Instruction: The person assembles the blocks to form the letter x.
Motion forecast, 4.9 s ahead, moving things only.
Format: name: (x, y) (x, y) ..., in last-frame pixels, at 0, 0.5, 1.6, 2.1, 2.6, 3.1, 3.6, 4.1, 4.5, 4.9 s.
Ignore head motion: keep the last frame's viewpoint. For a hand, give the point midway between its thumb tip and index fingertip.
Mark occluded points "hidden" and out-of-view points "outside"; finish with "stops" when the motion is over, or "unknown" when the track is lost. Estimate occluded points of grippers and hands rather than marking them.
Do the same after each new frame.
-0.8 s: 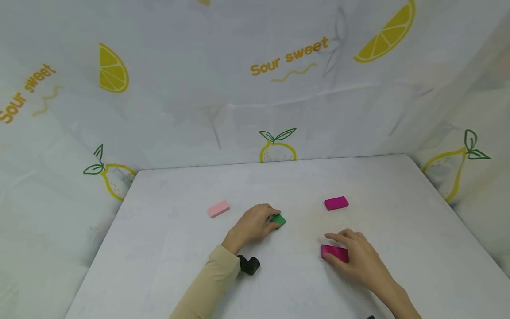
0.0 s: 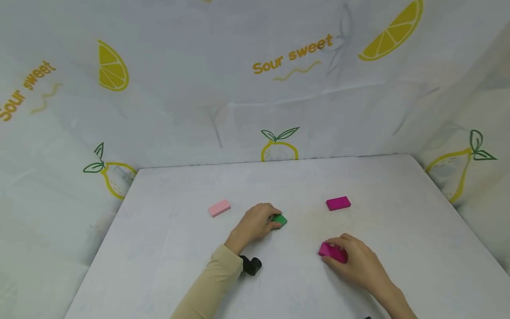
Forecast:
magenta rectangular block: (333, 253) (315, 243) (293, 233) stops
right hand: (331, 254) (314, 244) (293, 233) (294, 229) (293, 229) (293, 229) (294, 228) (291, 227) stops

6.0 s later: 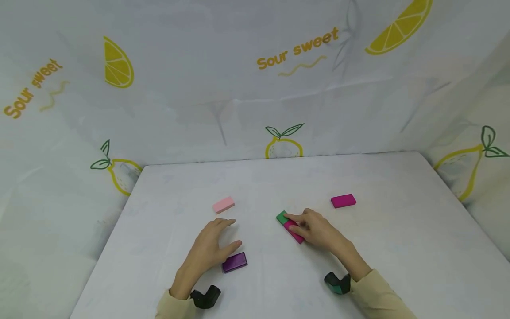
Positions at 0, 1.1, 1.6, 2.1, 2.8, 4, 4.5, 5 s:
purple rectangular block: (234, 262) (235, 261) (234, 261) (240, 249) (262, 231) (273, 226) stops
left hand: (243, 234) (247, 263) (246, 264) (252, 250) (272, 232) (284, 227) stops

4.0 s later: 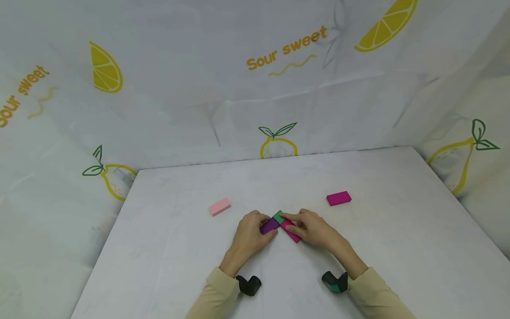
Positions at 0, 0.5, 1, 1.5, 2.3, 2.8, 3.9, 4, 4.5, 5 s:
left hand: (280, 227) (281, 226) (280, 226) (281, 223) (289, 220) stops

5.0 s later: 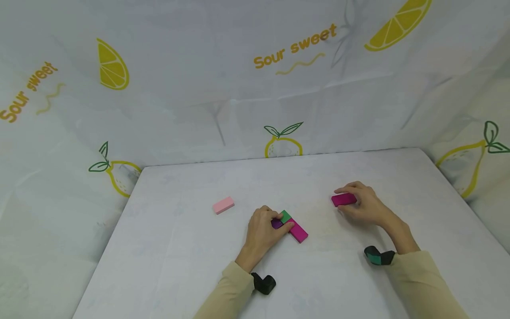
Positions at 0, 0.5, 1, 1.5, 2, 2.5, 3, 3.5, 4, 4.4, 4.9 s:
magenta rectangular block: (343, 199) (344, 200) (342, 200) (332, 198) (313, 201) (297, 205) (295, 209) stops
right hand: (345, 203) (346, 203) (344, 203) (336, 202) (319, 204) (301, 209) (299, 212) (298, 213) stops

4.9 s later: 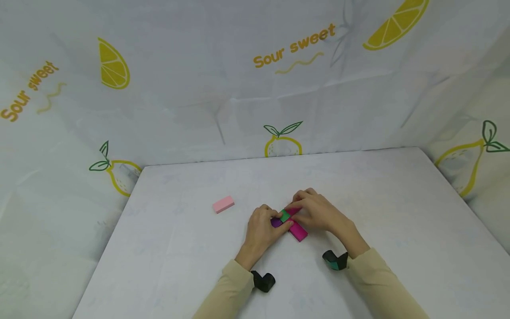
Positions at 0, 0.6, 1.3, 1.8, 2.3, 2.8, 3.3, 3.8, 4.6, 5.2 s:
light pink rectangular block: (223, 204) (223, 204) (223, 204) (223, 204) (223, 204) (223, 204) (224, 203) (226, 203) (255, 198) (273, 205)
left hand: (293, 220) (294, 220) (293, 220) (292, 219) (253, 200) (226, 196) (233, 204) (234, 204) (260, 198) (277, 204)

